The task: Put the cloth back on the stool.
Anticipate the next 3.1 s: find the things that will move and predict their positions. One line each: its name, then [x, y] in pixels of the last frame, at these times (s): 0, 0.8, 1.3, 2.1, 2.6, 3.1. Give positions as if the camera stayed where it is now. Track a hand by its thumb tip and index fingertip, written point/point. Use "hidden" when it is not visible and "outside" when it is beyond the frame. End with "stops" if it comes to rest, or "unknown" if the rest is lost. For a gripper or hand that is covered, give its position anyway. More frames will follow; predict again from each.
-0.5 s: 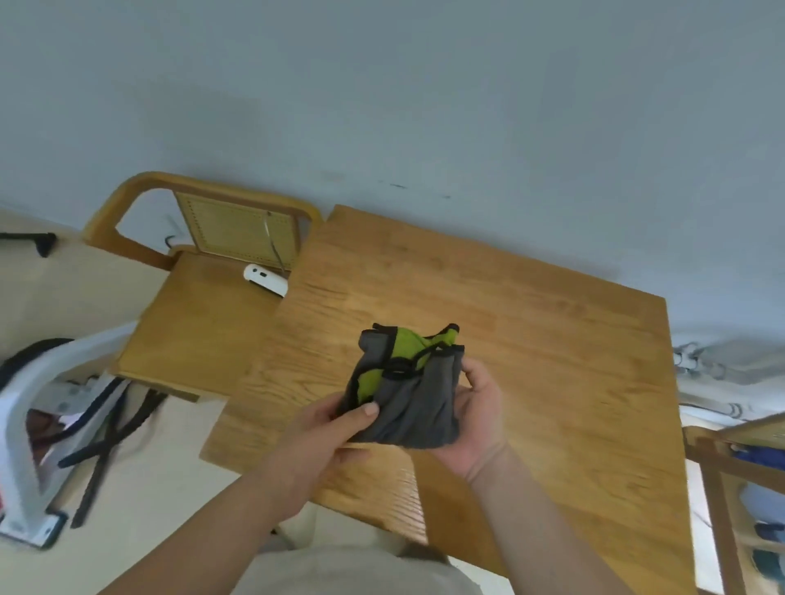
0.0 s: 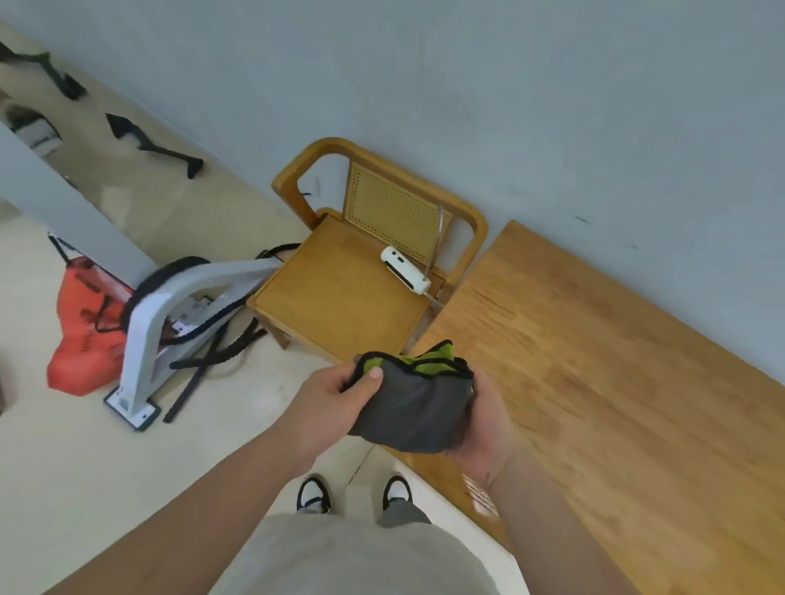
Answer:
folded gray and green cloth: [412, 400] [131, 503] outside outside outside outside
left hand: [379, 366]/[389, 386] [58, 541]/[112, 530] outside outside outside outside
right hand: [457, 354]/[417, 365] [97, 498]/[103, 476] outside outside outside outside

